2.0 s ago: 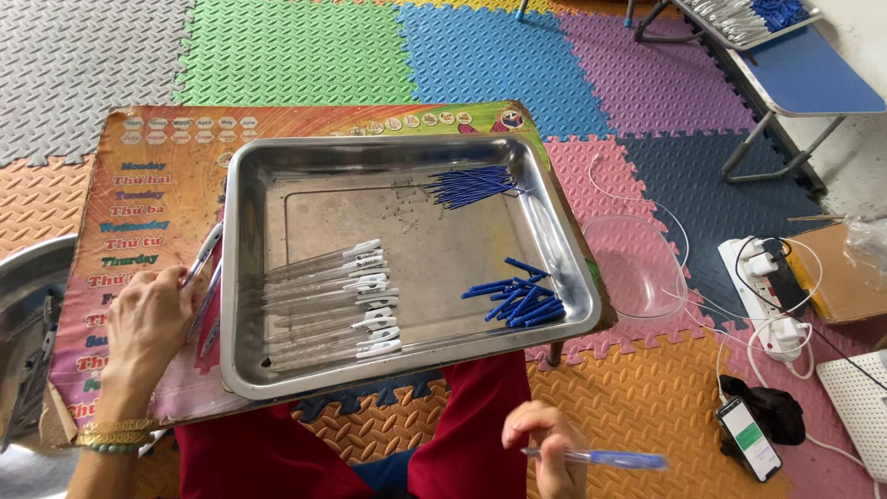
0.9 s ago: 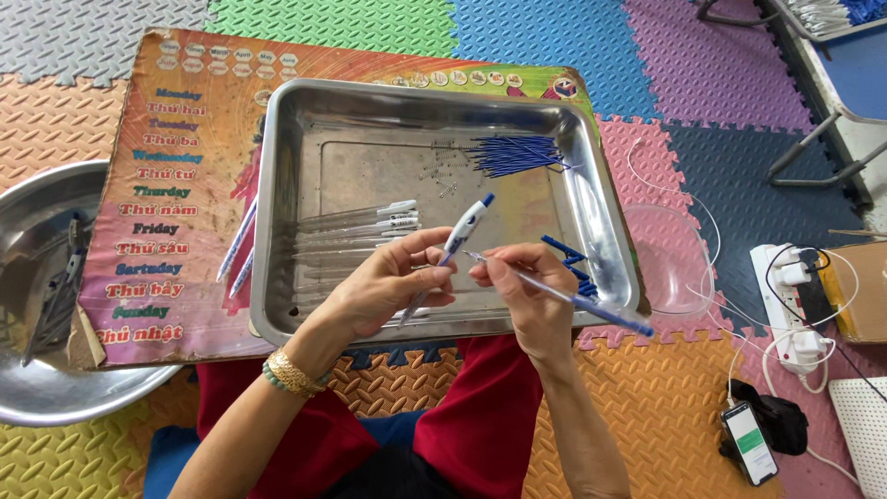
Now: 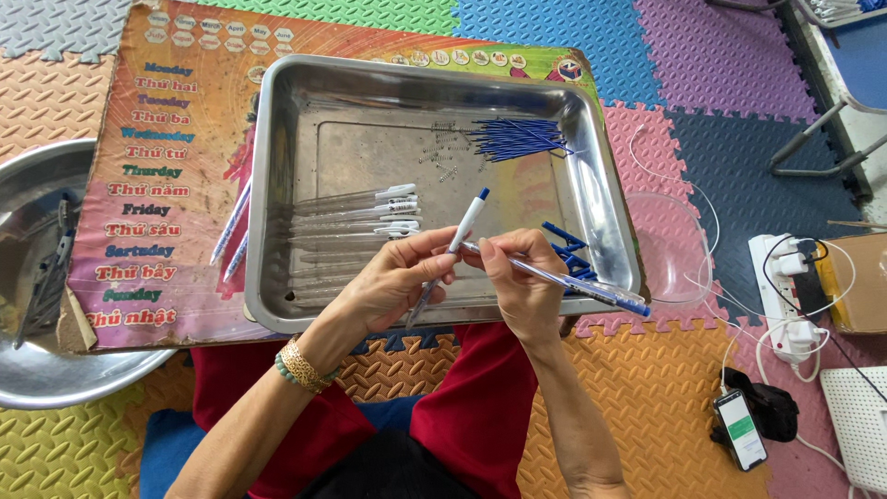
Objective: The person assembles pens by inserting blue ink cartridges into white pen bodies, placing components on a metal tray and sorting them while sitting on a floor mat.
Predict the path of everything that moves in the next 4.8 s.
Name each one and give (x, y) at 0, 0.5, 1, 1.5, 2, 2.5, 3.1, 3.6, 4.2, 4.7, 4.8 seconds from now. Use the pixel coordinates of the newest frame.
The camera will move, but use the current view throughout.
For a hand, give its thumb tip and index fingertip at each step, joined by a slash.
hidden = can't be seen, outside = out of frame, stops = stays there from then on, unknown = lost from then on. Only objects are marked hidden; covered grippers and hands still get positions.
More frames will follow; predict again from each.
clear stick pen with blue end: (557, 279) (535, 313) (552, 193) (619, 149) (694, 157) (587, 203) (613, 162) (598, 134) (487, 172) (449, 149) (461, 144)
white and clear click pen: (448, 256) (443, 252) (443, 261) (444, 264) (447, 277) (424, 277) (393, 237) (371, 231) (424, 167) (359, 232) (361, 238)
thin blue ink refill: hidden hidden hidden (506, 216) (530, 227) (511, 227) (525, 194) (529, 154) hidden hidden hidden
blue pen plunger: (484, 194) (481, 191) (509, 190) (541, 190) (603, 180) (563, 233) stops
left hand: (454, 257)/(466, 228) (448, 252)/(458, 227) (449, 264)/(467, 233) (451, 271)/(470, 240) (457, 283)/(480, 256) (437, 279)/(458, 251) (404, 243)/(423, 216) (389, 238)/(405, 218) (421, 184)/(417, 177) (367, 240)/(377, 232) (367, 242)/(375, 236)
right hand: (481, 243)/(490, 248) (476, 266)/(475, 264) (493, 206)/(477, 203) (578, 155)/(567, 168) (646, 155)/(632, 163) (574, 224)/(585, 240) (581, 169)/(567, 177) (579, 143)/(581, 139) (463, 176)/(448, 185) (446, 180)/(435, 166) (450, 175)/(440, 158)

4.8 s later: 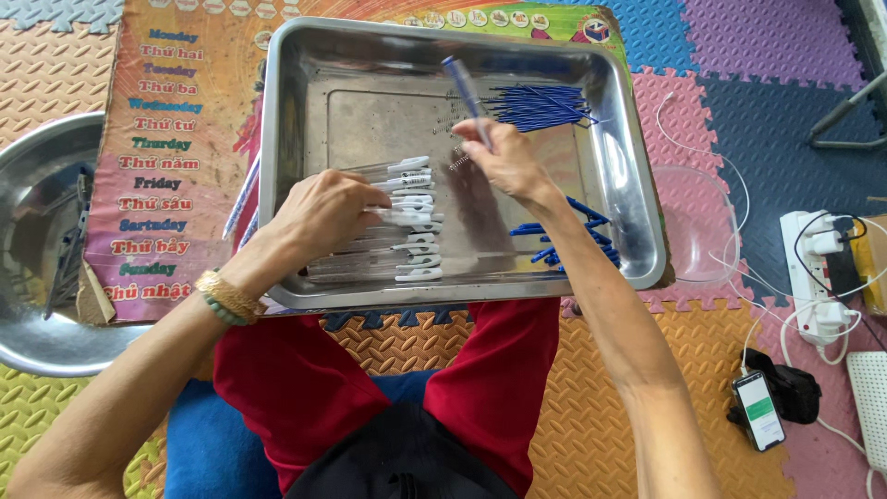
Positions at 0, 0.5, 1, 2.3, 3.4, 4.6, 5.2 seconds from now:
clear stick pen with blue end: (474, 114) (599, 182) (632, 234) (562, 251) (562, 183) (599, 182) (528, 176)
white and clear click pen: (241, 197) (241, 197) (212, 160) (446, 262) (448, 255) (439, 250) (442, 175)
blue pen plunger: hidden hidden (212, 85) (461, 185) (491, 193) (532, 227) hidden
left hand: (377, 218)/(385, 212) (244, 164)/(234, 154) (225, 184)/(211, 150) (451, 266)/(469, 229) (450, 257)/(469, 229) (449, 250)/(470, 220) (450, 196)/(448, 206)
right hand: (463, 147)/(452, 130) (558, 195)/(544, 185) (641, 230)/(578, 241) (474, 238)/(485, 239) (513, 188)/(498, 166) (566, 201)/(547, 202) (506, 176)/(480, 181)

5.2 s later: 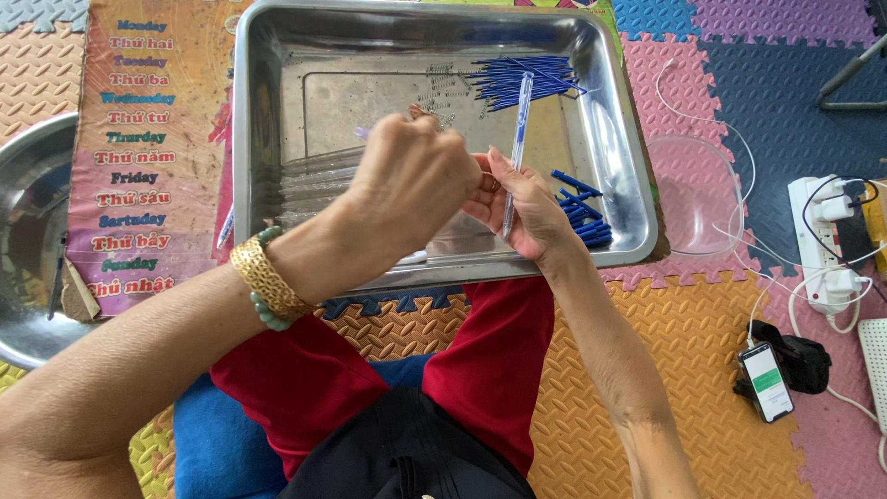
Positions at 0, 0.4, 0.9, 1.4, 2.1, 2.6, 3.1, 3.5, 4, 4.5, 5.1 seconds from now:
clear stick pen with blue end: (517, 152) (517, 153) (513, 147) (529, 150) (581, 154) (549, 165) (613, 187) (619, 186) (564, 172) (537, 172) (535, 185)
white and clear click pen: (423, 155) (447, 151) (443, 138) (448, 146) (437, 169) (465, 136) (449, 138) (443, 169) (415, 133) (419, 133) (409, 120)
thin blue ink refill: hidden hidden hidden hidden hidden hidden hidden hidden (425, 147) (432, 143) (458, 155)
left hand: (435, 177)/(434, 188) (436, 178)/(435, 184) (450, 168)/(430, 177) (441, 143)/(432, 132) (440, 157)/(418, 167) (469, 151)/(473, 118) (486, 151)/(473, 152) (454, 158)/(442, 163) (429, 118)/(448, 138) (414, 99)/(442, 118) (403, 86)/(430, 107)
right hand: (495, 153)/(468, 160) (490, 151)/(467, 155) (483, 156)/(467, 162) (492, 162)/(472, 160) (540, 161)/(527, 158) (505, 182)/(493, 173) (573, 188)/(558, 174) (583, 185)/(556, 183) (525, 184)/(509, 180) (496, 187)/(477, 185) (505, 191)/(499, 192)

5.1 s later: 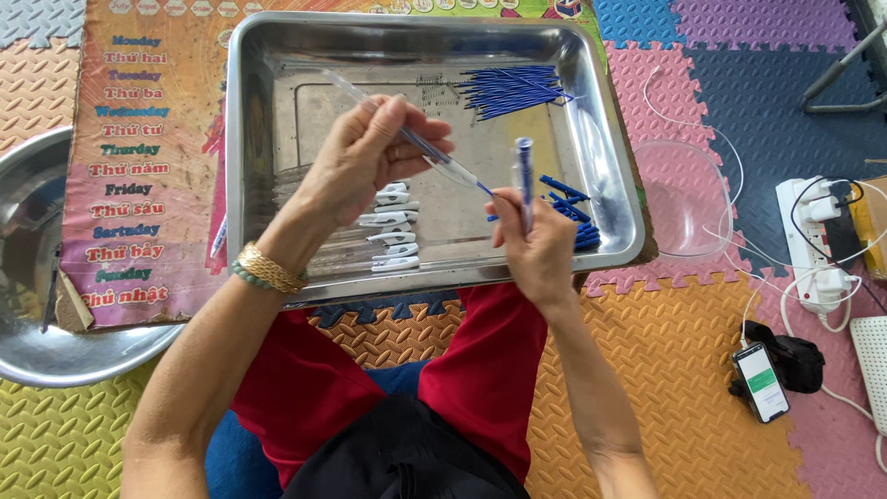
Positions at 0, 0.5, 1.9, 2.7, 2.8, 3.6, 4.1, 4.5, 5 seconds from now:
clear stick pen with blue end: (527, 191) (639, 185) (628, 178) (599, 83) (551, 102) (559, 185) (562, 222) (590, 343) (578, 345)
white and clear click pen: (402, 130) (365, 111) (432, 240) (432, 240) (432, 240) (369, 190) hidden hidden hidden
thin blue ink refill: (450, 164) (531, 181) (515, 192) (524, 119) stops
left hand: (395, 98)/(422, 118) (366, 91)/(385, 99) (463, 216)/(464, 196) (431, 133)/(425, 125) (412, 139)/(408, 126) (342, 201)/(344, 204) (373, 255)/(377, 251) (382, 257)/(367, 265) (377, 267)/(370, 229)
right hand: (497, 198)/(491, 199) (591, 190)/(584, 200) (584, 179)/(577, 185) (585, 97)/(579, 91) (548, 120)/(536, 120) (541, 188)/(528, 179) (536, 215)/(522, 206) (553, 337)/(543, 328) (548, 342)/(538, 335)

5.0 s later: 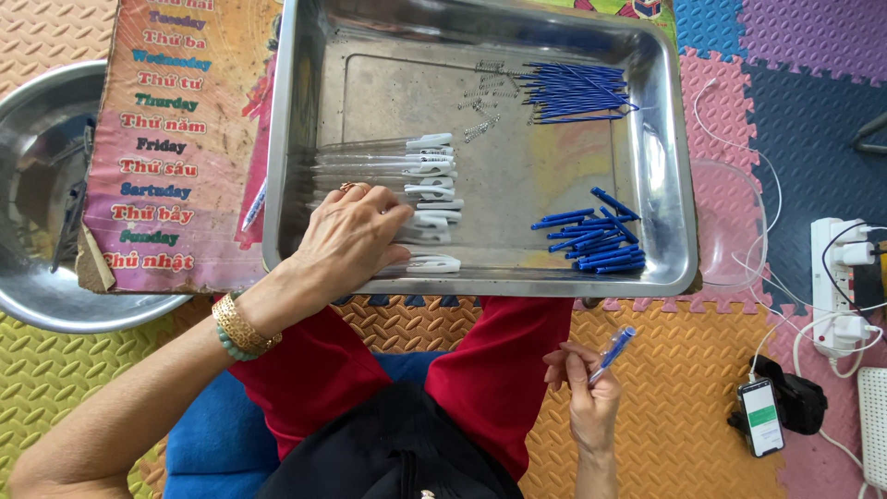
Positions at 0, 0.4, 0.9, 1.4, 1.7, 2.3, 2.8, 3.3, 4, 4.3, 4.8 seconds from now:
left hand: (406, 257)/(405, 217) (412, 235)/(385, 240) (412, 228)/(399, 221) (413, 232)/(398, 224) (413, 232)/(400, 226) (411, 235)/(398, 227) (415, 228)/(402, 226) (415, 230)/(411, 220) (419, 194)/(412, 158) (414, 198)/(410, 168) (413, 190)/(417, 156)

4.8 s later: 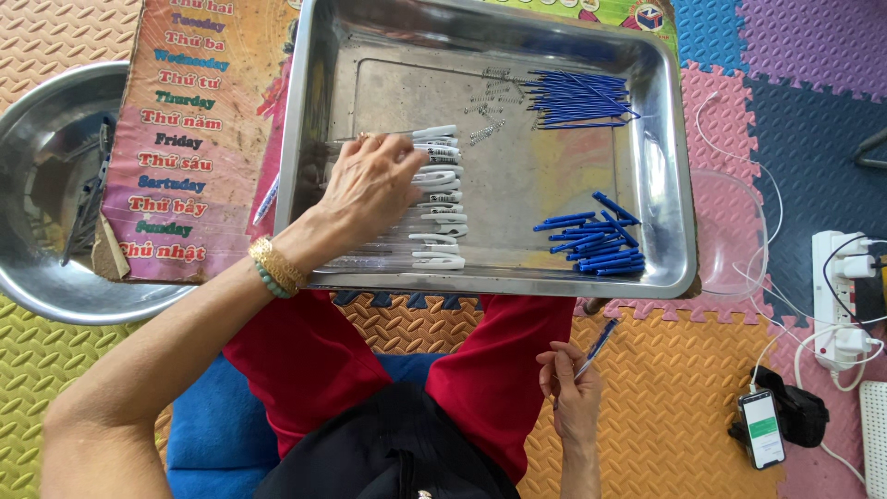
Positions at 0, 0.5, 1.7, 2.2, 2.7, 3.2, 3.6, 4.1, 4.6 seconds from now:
clear stick pen with blue end: (589, 359) (568, 346) (580, 339) (576, 344) (579, 358) (652, 327) (615, 284) (610, 291) (611, 298)
white and clear click pen: (266, 200) (266, 200) hidden (273, 146) (205, 138) (447, 240) (472, 267) (478, 276) (476, 279)
left hand: (418, 190)/(423, 157) (435, 144)/(440, 129) (294, 192)/(311, 155) (290, 139)/(293, 134) (208, 150)/(214, 111) (442, 231)/(468, 218) (474, 258)/(499, 237) (485, 274)/(511, 247) (488, 276)/(511, 245)
right hand: (560, 354)/(549, 348) (542, 349)/(534, 342) (560, 336)/(546, 340) (555, 340)/(541, 343) (569, 346)/(547, 361) (610, 297)/(595, 306) (536, 256)/(546, 254) (520, 258)/(534, 261) (516, 261)/(533, 267)

